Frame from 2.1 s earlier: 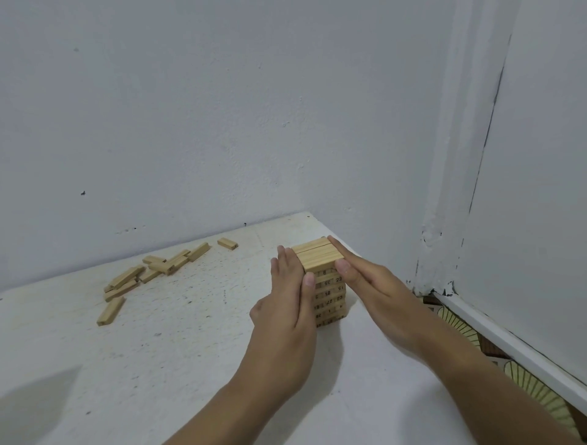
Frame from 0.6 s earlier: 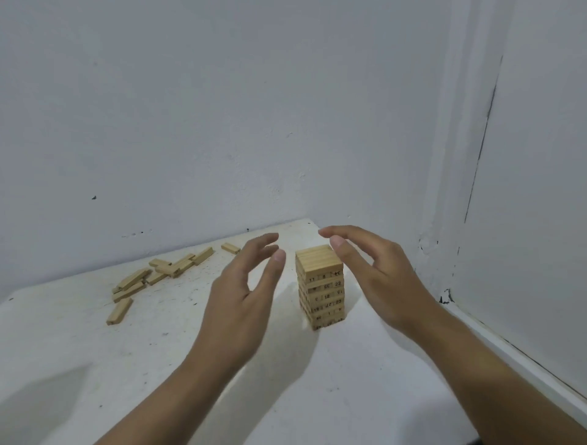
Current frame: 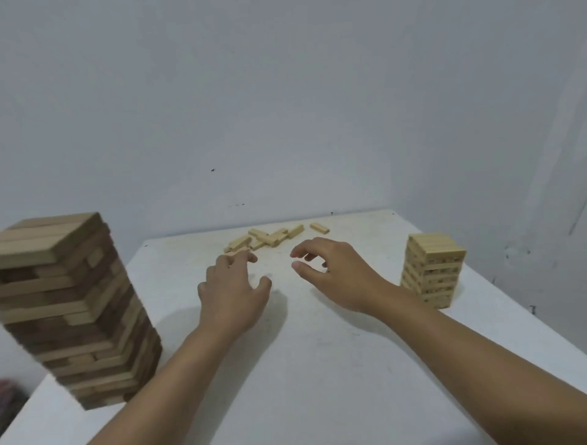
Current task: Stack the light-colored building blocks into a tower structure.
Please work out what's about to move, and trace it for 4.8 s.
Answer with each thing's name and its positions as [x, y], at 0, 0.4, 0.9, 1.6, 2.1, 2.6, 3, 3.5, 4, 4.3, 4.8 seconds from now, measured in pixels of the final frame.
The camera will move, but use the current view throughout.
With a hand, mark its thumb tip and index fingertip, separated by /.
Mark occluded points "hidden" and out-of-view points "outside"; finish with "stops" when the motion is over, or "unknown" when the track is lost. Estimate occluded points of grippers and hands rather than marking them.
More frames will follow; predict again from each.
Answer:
light wooden block: [233, 254] [238, 262] [243, 260] [253, 293] [254, 298] [256, 314] [266, 315] [267, 319] [267, 318] [272, 321] [314, 275]
light wooden block: [267, 239] [267, 239] [273, 248] [275, 303] [281, 310] [269, 308] [281, 312] [280, 316] [280, 315] [285, 318] [328, 273]
light wooden block: [278, 239] hidden hidden [278, 294] [292, 306] [277, 305] [293, 311] [291, 312] [291, 313] [297, 314] [342, 272]
left hand: [264, 274]/[257, 258] [260, 272]/[241, 254] [256, 274]/[246, 261] [252, 303]/[251, 314] [272, 304]/[249, 319] [275, 313]/[269, 322] [282, 328]/[267, 287] [282, 330]/[276, 288] [280, 332]/[269, 286] [288, 337]/[273, 284] [332, 294]/[312, 229]
right hand: [294, 260]/[290, 256] [272, 252]/[269, 232] [282, 256]/[273, 250] [305, 297]/[274, 296] [293, 304]/[286, 306] [281, 316]/[283, 314] [297, 302]/[281, 295] [288, 330]/[279, 299] [288, 329]/[279, 301] [291, 334]/[283, 298] [341, 295]/[328, 236]

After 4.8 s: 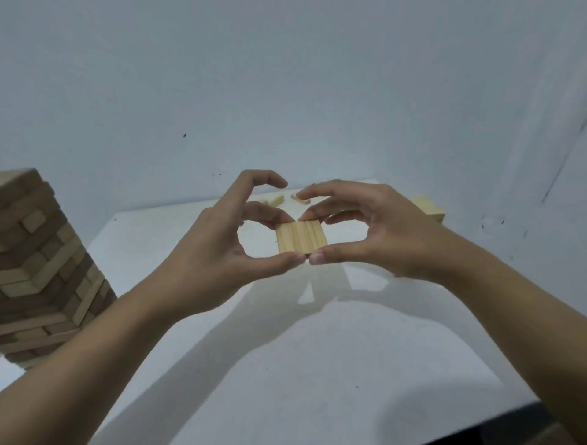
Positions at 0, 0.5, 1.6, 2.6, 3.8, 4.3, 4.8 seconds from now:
light wooden block: [286, 239] [375, 182] [399, 201] stops
light wooden block: [302, 238] [389, 182] [412, 201] stops
light wooden block: [316, 236] [407, 180] [428, 199] stops
left hand: [304, 258]/[283, 190] [400, 195]/[380, 133] [432, 211]/[409, 173] [431, 216]/[414, 187] [418, 215]/[409, 190] [414, 216]/[404, 190] [412, 216]/[400, 187]
right hand: [315, 259]/[302, 199] [400, 196]/[389, 148] [423, 212]/[413, 170] [441, 212]/[424, 186] [438, 215]/[430, 184] [435, 215]/[427, 186] [435, 216]/[423, 188]

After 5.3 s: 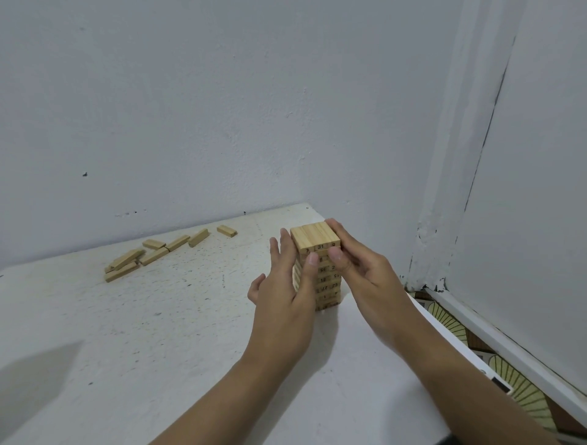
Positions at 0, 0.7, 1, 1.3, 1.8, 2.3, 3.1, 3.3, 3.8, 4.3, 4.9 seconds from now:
light wooden block: [121, 272] [121, 272] [121, 272] [121, 272] [126, 267] [129, 271] [136, 335] [134, 360] [125, 384] [119, 374] [105, 379]
light wooden block: [153, 255] [153, 255] [153, 255] [153, 255] [153, 255] [152, 261] [158, 328] [152, 358] [137, 379] [132, 370] [122, 374]
light wooden block: [178, 242] [178, 242] [178, 242] [178, 242] [178, 242] [173, 261] [163, 302] [156, 325] [158, 333] [175, 335] [158, 359]
left hand: [318, 249]/[306, 225] [241, 253]/[238, 257] [145, 281]/[146, 300] [125, 299]/[116, 285] [146, 278]/[133, 268] [147, 279]/[136, 279] [162, 337]/[150, 338] [156, 374]/[147, 371] [140, 395]/[142, 370] [139, 388]/[140, 369] [135, 403]/[114, 348]
right hand: [330, 251]/[324, 217] [313, 238]/[315, 250] [191, 283]/[195, 298] [141, 293]/[152, 265] [167, 255]/[168, 236] [179, 265]/[157, 257] [197, 318]/[161, 328] [173, 353]/[148, 358] [161, 368]/[153, 353] [178, 360]/[175, 354] [153, 378]/[146, 337]

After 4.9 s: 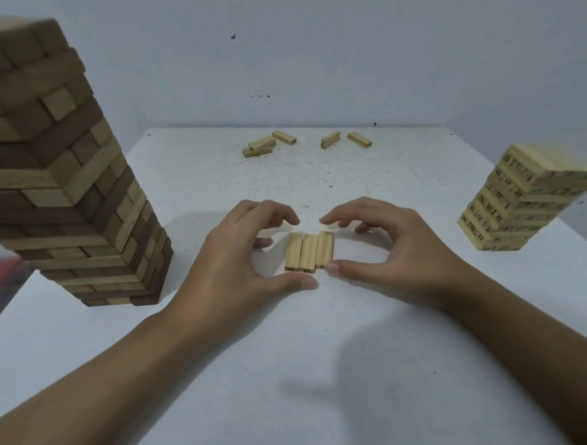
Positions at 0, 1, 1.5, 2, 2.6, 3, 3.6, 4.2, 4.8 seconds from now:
light wooden block: [293, 251] [294, 253] [293, 254] [293, 255] [293, 256] [294, 256] [296, 247] [298, 240] [300, 239]
light wooden block: [325, 249] [323, 253] [323, 253] [322, 253] [323, 256] [323, 256] [314, 260] [316, 254] [316, 255]
left hand: [321, 281]/[301, 226] [314, 278]/[311, 219] [313, 280]/[303, 226] [312, 277]/[303, 223] [310, 260]/[295, 216] [295, 247]/[293, 228] [322, 280]/[304, 234] [306, 268]/[301, 258] [310, 266]/[310, 256]
right hand: [329, 264]/[324, 224] [313, 276]/[309, 228] [314, 275]/[310, 227] [313, 275]/[309, 229] [332, 241]/[319, 224] [338, 257]/[319, 223] [319, 264]/[312, 213] [323, 258]/[307, 220] [321, 259]/[306, 219]

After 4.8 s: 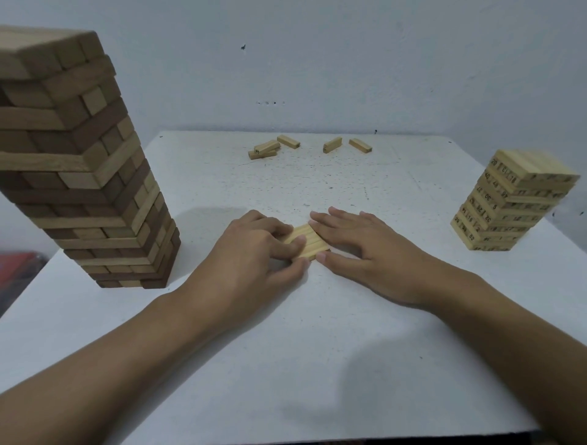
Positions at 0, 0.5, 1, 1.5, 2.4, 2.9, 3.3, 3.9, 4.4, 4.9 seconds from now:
light wooden block: [300, 233] [309, 238] [316, 236] [320, 241] stops
light wooden block: [307, 241] [313, 249] [318, 246] [322, 251] stops
light wooden block: [315, 250] [315, 260] [319, 258] [322, 262] stops
left hand: [308, 256]/[309, 250] [311, 268]/[318, 250] [317, 263]/[306, 233] [319, 268]/[322, 250] [316, 265]/[327, 248] [314, 267]/[328, 255] [314, 268]/[328, 257] [317, 264]/[328, 251] [320, 270]/[311, 209] [315, 273]/[309, 242]
right hand: [318, 253]/[306, 216] [320, 267]/[314, 238] [324, 264]/[322, 237] [329, 271]/[327, 241] [328, 273]/[327, 241] [330, 276]/[327, 242] [329, 274]/[326, 242] [332, 275]/[327, 242] [329, 272]/[325, 243] [334, 276]/[327, 243]

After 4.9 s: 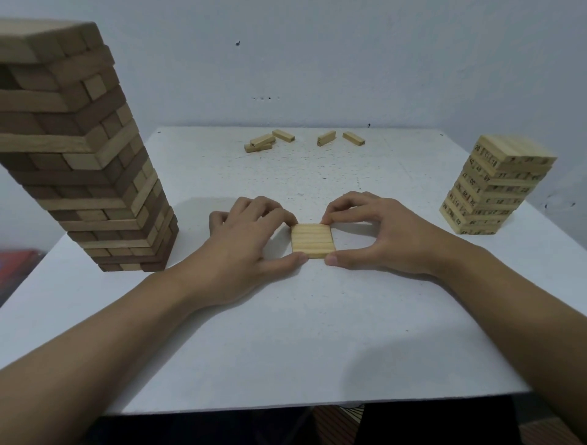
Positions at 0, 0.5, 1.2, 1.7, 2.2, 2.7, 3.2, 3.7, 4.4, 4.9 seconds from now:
light wooden block: [311, 228] [332, 209] [543, 80] [528, 120] [523, 129] [520, 130] [526, 128] stops
light wooden block: [313, 239] [334, 222] [549, 94] [531, 130] [527, 138] [524, 138] [530, 137] stops
light wooden block: [315, 250] [335, 236] [554, 109] [535, 141] [530, 148] [527, 149] [533, 148] stops
left hand: [306, 254]/[301, 228] [324, 241]/[314, 213] [549, 106]/[505, 96] [539, 138]/[500, 126] [539, 143]/[500, 136] [538, 150]/[500, 136] [543, 146]/[509, 131] [548, 134]/[492, 106] [556, 149]/[560, 108] [515, 153]/[513, 121]
right hand: [326, 258]/[319, 229] [351, 239]/[343, 215] outside/[541, 96] [560, 144]/[528, 128] [550, 150]/[523, 131] [551, 150]/[518, 134] [557, 152]/[527, 131] [576, 127]/[542, 118] [562, 146]/[525, 124] [555, 153]/[531, 129]

